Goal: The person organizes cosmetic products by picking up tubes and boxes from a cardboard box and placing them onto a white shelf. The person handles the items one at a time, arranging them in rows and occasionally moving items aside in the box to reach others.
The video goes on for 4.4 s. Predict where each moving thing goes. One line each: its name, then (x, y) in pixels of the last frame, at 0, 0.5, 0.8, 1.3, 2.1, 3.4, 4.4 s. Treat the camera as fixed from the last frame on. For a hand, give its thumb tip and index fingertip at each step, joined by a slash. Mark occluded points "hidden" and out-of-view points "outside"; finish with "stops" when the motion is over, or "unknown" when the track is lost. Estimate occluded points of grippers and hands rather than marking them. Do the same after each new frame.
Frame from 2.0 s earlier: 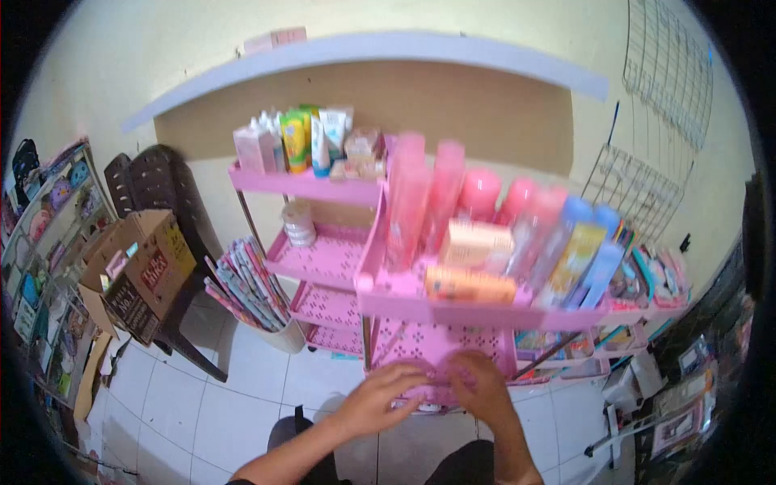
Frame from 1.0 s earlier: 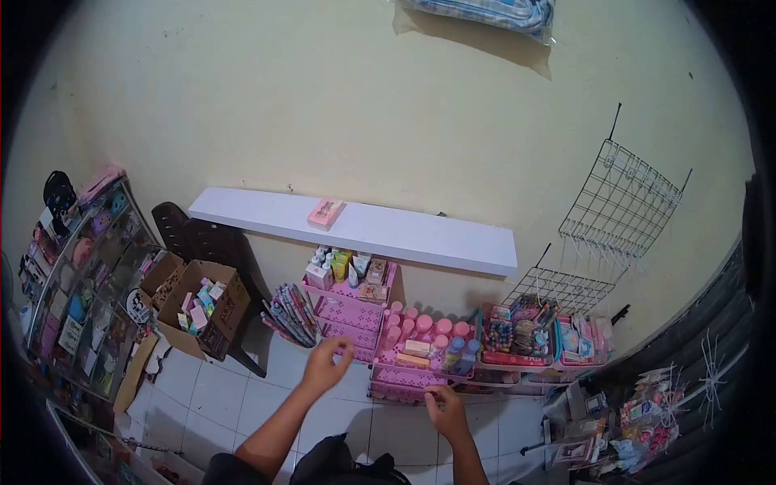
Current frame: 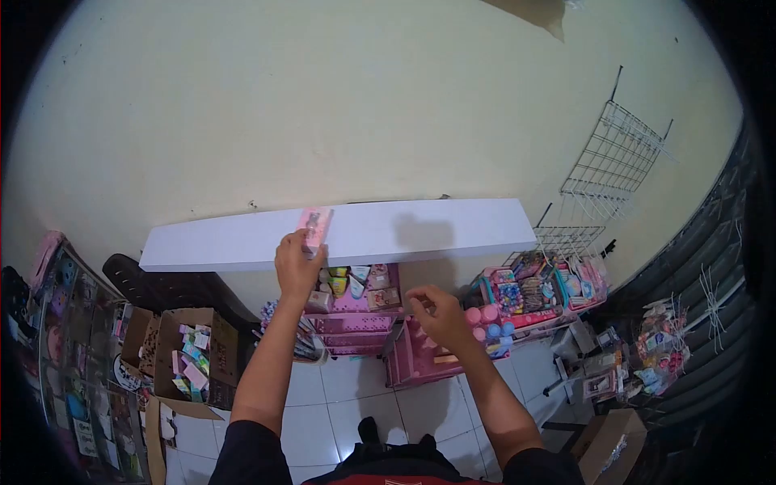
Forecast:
pink cartoon-print box: (314, 228) (374, 269) (417, 342) (439, 399) hidden hidden hidden
left hand: (321, 248)/(305, 231) (365, 303)/(355, 275) (408, 373)/(402, 350) (446, 415)/(426, 397) (427, 402)/(423, 387) (417, 419)/(415, 412) (406, 371)/(400, 362)
right hand: (413, 301)/(411, 293) (404, 271)/(405, 257) (431, 338)/(431, 317) (448, 410)/(455, 389) (444, 367)/(446, 358) (426, 375)/(427, 367) (514, 354)/(513, 349)

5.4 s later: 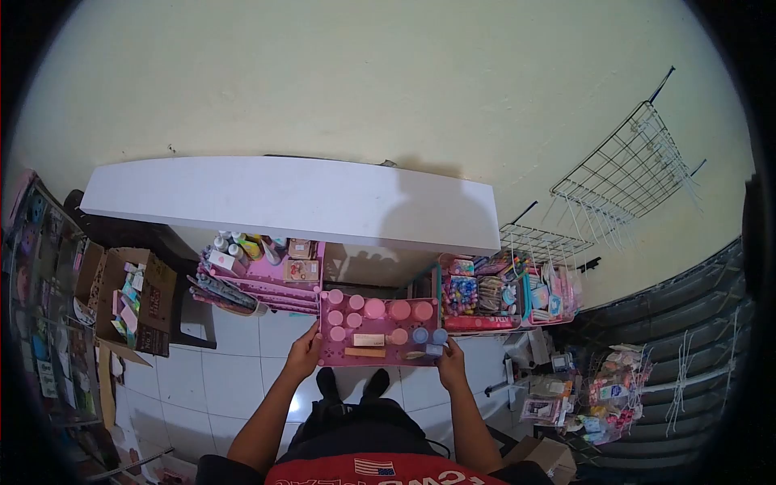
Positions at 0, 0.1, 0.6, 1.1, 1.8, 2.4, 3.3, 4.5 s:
pink tiered trolley with pink and blue bottles: (381, 335) (380, 331) (387, 308) (390, 297) (394, 283) (394, 278) (392, 284) (392, 284)
left hand: (320, 335)/(320, 319) (322, 330)/(322, 315) (331, 303)/(330, 292) (334, 289)/(332, 279) (338, 272)/(335, 266) (339, 272)/(334, 263) (326, 333)/(319, 318) (133, 361)/(129, 349)
right hand: (436, 345)/(437, 333) (438, 341)/(439, 329) (446, 324)/(446, 313) (447, 310)/(448, 300) (451, 293)/(450, 279) (449, 283)/(447, 275) (433, 317)/(430, 315) (196, 305)/(194, 300)

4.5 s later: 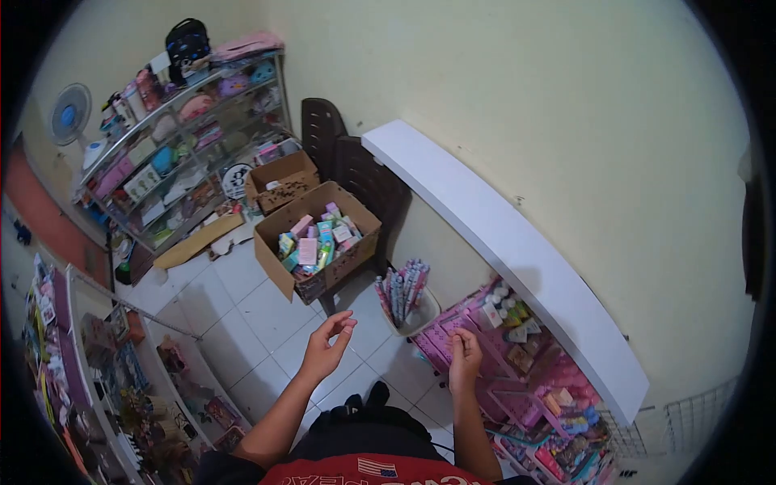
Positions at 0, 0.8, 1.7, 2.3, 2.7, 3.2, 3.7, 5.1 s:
left hand: (350, 327)/(350, 311) (297, 259)/(300, 251) (285, 212)/(290, 206) (288, 215)/(292, 209) (297, 240)/(301, 235) (305, 246)/(310, 241) (282, 229)/(288, 224) (304, 218)/(310, 211)
right hand: (457, 335)/(455, 329) (380, 269)/(379, 266) (326, 226)/(327, 225) (327, 237)/(328, 235) (338, 264)/(339, 262) (343, 271)/(344, 268) (316, 238)/(320, 238) (330, 219)/(336, 220)

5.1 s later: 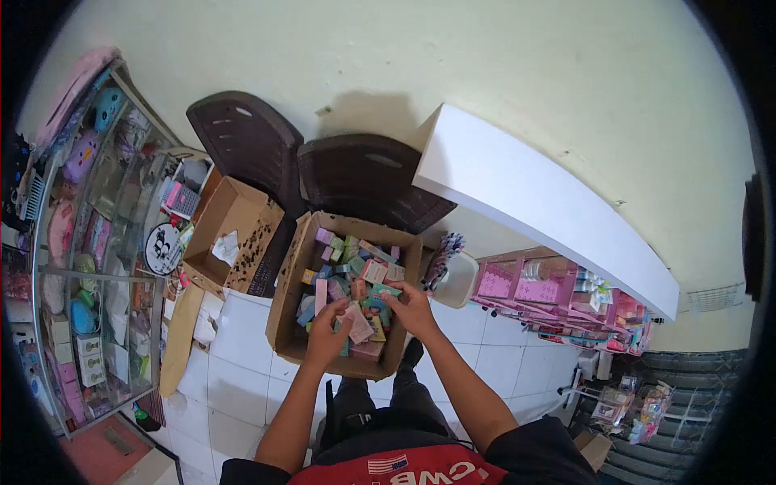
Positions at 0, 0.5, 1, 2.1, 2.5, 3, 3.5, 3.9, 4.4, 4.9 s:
teal tube with red cap: (381, 296) (412, 312) (466, 292) (538, 138) (510, 230) (557, 215) (548, 129) (514, 115) stops
teal tube with red cap: hidden hidden hidden hidden hidden (405, 287) (482, 107) (469, 97) (487, 101) (487, 101)
left hand: (351, 317)/(345, 299) (401, 335)/(400, 316) (451, 319)/(453, 283) (378, 310)/(377, 294) (369, 305)/(375, 301) (423, 293)/(418, 284) (506, 94)/(503, 85) (490, 82)/(490, 70) (466, 101)/(463, 67) (374, 264)/(370, 236)
right hand: (385, 295)/(389, 287) (427, 329)/(425, 307) (466, 324)/(470, 292) (526, 164)/(529, 148) (505, 252)/(509, 226) (553, 239)/(553, 216) (547, 150)/(551, 129) (515, 135)/(518, 115) (523, 151)/(533, 132) (488, 273)/(491, 256)

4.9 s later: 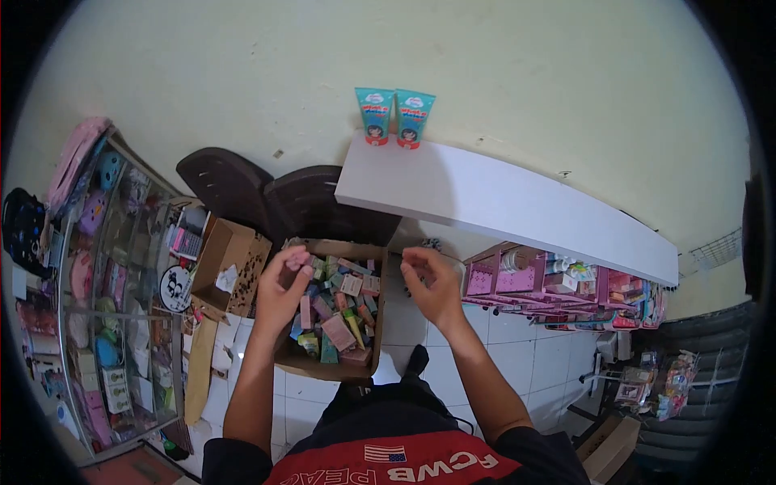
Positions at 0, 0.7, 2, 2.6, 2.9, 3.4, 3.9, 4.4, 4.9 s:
pink cartoon box with heart on white end: (338, 332) (338, 332) (337, 327) (338, 330) (325, 333) (299, 339) (312, 326) (370, 315) (461, 198)
pink bear-print box with peach end: (306, 312) (306, 312) (306, 312) (306, 312) (304, 311) (309, 305) (342, 318) (406, 313) (499, 219)
left hand: (308, 269)/(302, 248) (305, 320)/(301, 306) (339, 334)/(333, 313) (339, 347)/(337, 319) (345, 357)/(335, 330) (289, 343)/(298, 337) (287, 317)/(307, 312) (371, 319)/(366, 296) (459, 206)/(450, 169)
right hand: (407, 266)/(409, 251) (354, 310)/(354, 298) (354, 323)/(355, 316) (342, 318)/(343, 310) (303, 312)/(307, 292) (313, 314)/(316, 291) (355, 330)/(349, 311) (415, 327)/(414, 302) (506, 240)/(509, 205)

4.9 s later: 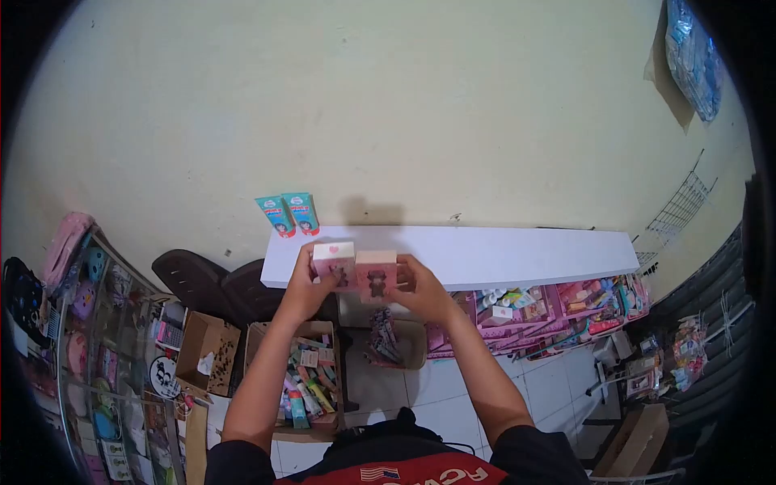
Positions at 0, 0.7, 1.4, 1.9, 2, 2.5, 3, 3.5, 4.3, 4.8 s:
pink cartoon box with heart on white end: (333, 267) (338, 227) (339, 225) (339, 223) (338, 220) (336, 223) (342, 228) (389, 271) (437, 362) (468, 398)
pink bear-print box with peach end: (376, 275) (378, 223) (386, 227) (392, 228) (390, 225) (384, 228) (388, 231) (456, 277) (500, 371) (529, 402)
left hand: (339, 273)/(328, 246) (340, 236)/(331, 214) (360, 236)/(326, 219) (356, 237)/(322, 217) (356, 233)/(322, 213) (357, 233)/(318, 213) (361, 238)/(325, 216) (411, 288)/(376, 257) (450, 379)/(426, 347) (483, 413)/(456, 382)
right hand: (386, 291)/(386, 261) (386, 233)/(388, 213) (394, 238)/(397, 220) (399, 240)/(402, 220) (396, 236)/(400, 216) (376, 237)/(411, 205) (385, 244)/(399, 227) (445, 291)/(466, 253) (478, 381)/(517, 351) (512, 410)/(541, 388)

